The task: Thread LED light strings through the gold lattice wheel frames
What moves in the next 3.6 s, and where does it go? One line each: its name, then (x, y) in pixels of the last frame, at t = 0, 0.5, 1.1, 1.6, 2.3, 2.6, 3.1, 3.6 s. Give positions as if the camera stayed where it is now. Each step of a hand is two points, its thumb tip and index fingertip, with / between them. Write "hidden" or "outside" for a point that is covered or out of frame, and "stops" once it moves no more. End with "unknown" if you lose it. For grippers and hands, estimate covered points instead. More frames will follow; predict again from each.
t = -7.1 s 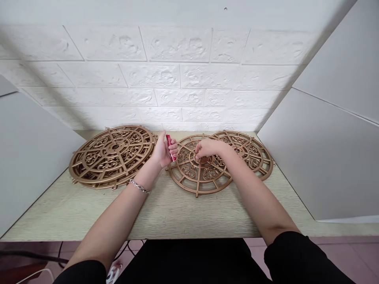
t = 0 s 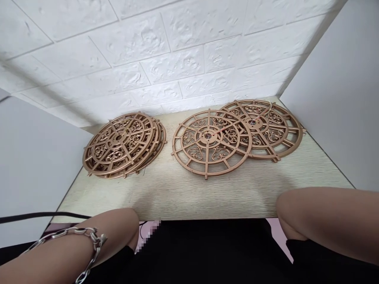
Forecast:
red cylindrical battery: hidden hidden (187, 123) (179, 128) (198, 125) (196, 119) (169, 112) (129, 99)
thin LED wire string: hidden hidden (199, 125) (203, 133) (204, 127) (210, 115) (195, 120) (177, 111)

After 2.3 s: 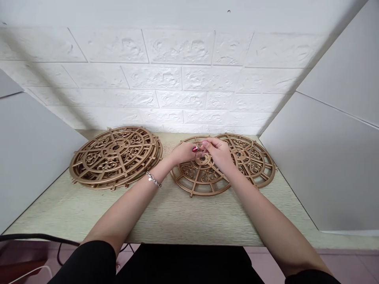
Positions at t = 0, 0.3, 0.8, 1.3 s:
red cylindrical battery: (195, 148) (194, 143) (175, 135) (146, 120)
thin LED wire string: (201, 151) (206, 143) (194, 144) (180, 135)
left hand: (204, 155)/(198, 158) (206, 144)/(203, 151) (191, 123)/(190, 130) (163, 106)/(162, 111)
right hand: (202, 142)/(199, 143) (216, 140)/(213, 131) (200, 157)/(201, 162) (199, 157)/(198, 162)

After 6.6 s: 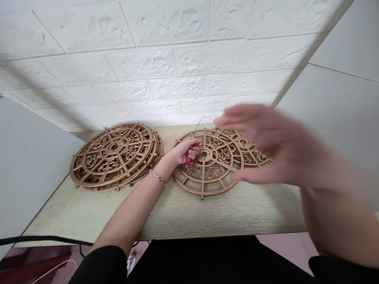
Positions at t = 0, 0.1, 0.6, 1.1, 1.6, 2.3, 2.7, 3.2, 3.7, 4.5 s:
red cylindrical battery: (189, 155) (190, 152) (191, 151) (170, 131) (162, 126) (166, 125) (177, 138) (146, 135) (138, 131) (104, 115)
gold lattice wheel frame: (205, 161) (205, 161) (205, 161) (201, 169) (209, 161) (238, 143) (244, 144) (247, 145) stops
gold lattice wheel frame: (114, 152) (114, 152) (114, 152) (114, 152) (114, 152) (114, 152) (114, 152) (114, 152) (109, 152) (152, 149)
thin LED wire string: (198, 130) (198, 129) (205, 135) (189, 136) (217, 127) (244, 116) (256, 115) (241, 113) stops
left hand: (202, 140)/(199, 144) (201, 138)/(199, 142) (208, 135)/(205, 143) (184, 103)/(188, 119) (179, 101)/(187, 104) (187, 120)/(187, 129) (188, 145)/(186, 143) (151, 145)/(145, 146) (144, 143)/(137, 145) (131, 118)/(121, 137)

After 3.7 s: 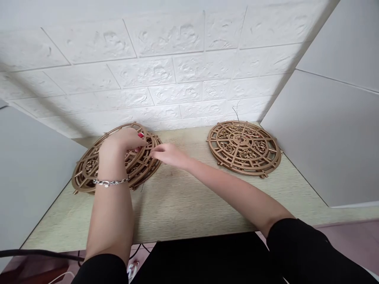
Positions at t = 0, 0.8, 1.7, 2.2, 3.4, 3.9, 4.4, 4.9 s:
red cylindrical battery: (141, 136) (112, 121) (188, 150) (190, 152) (188, 151) (176, 144) (184, 137) (193, 138)
gold lattice wheel frame: (115, 155) (157, 151) (203, 170) stops
thin LED wire string: hidden hidden hidden hidden hidden (194, 136) (200, 135) (208, 141)
left hand: (147, 147)/(140, 149) (136, 123)/(126, 142) (193, 158)/(183, 163) (195, 159)/(186, 163) (192, 161)/(185, 164) (193, 147)/(189, 150) (202, 143)/(197, 146) (210, 140)/(207, 145)
right hand: (150, 155)/(148, 156) (198, 137)/(197, 137) (224, 143)/(225, 148) (226, 143)/(226, 146) (226, 143)/(225, 145) (226, 142)/(225, 145) (220, 138)/(218, 133) (209, 144)/(206, 147)

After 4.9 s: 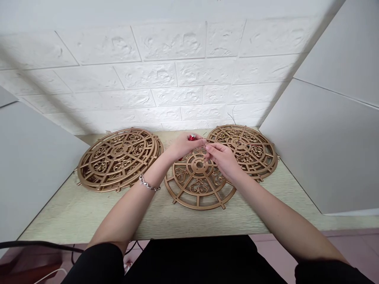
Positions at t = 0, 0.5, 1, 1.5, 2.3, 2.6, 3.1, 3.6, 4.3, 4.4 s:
red cylindrical battery: (191, 140) (187, 148) (195, 157) (197, 156) (196, 160) (193, 157) (173, 148) (178, 149) (185, 153) (187, 155)
thin LED wire string: (205, 144) (205, 143) (206, 143) (204, 146) (204, 147) (204, 143) (189, 145) (191, 150) (200, 142) (200, 143)
left hand: (207, 142)/(204, 147) (205, 141)/(202, 145) (205, 135)/(201, 154) (205, 138)/(203, 156) (207, 151)/(204, 157) (201, 145)/(198, 150) (183, 137)/(180, 141) (183, 137)/(182, 140) (188, 140)/(187, 142) (192, 141)/(191, 144)
right hand: (205, 146)/(203, 149) (205, 148)/(203, 147) (208, 146)/(207, 147) (205, 150)/(204, 150) (204, 151)/(204, 152) (210, 145)/(207, 142) (203, 154)/(201, 160) (199, 161)/(198, 163) (210, 146)/(206, 139) (210, 146)/(206, 140)

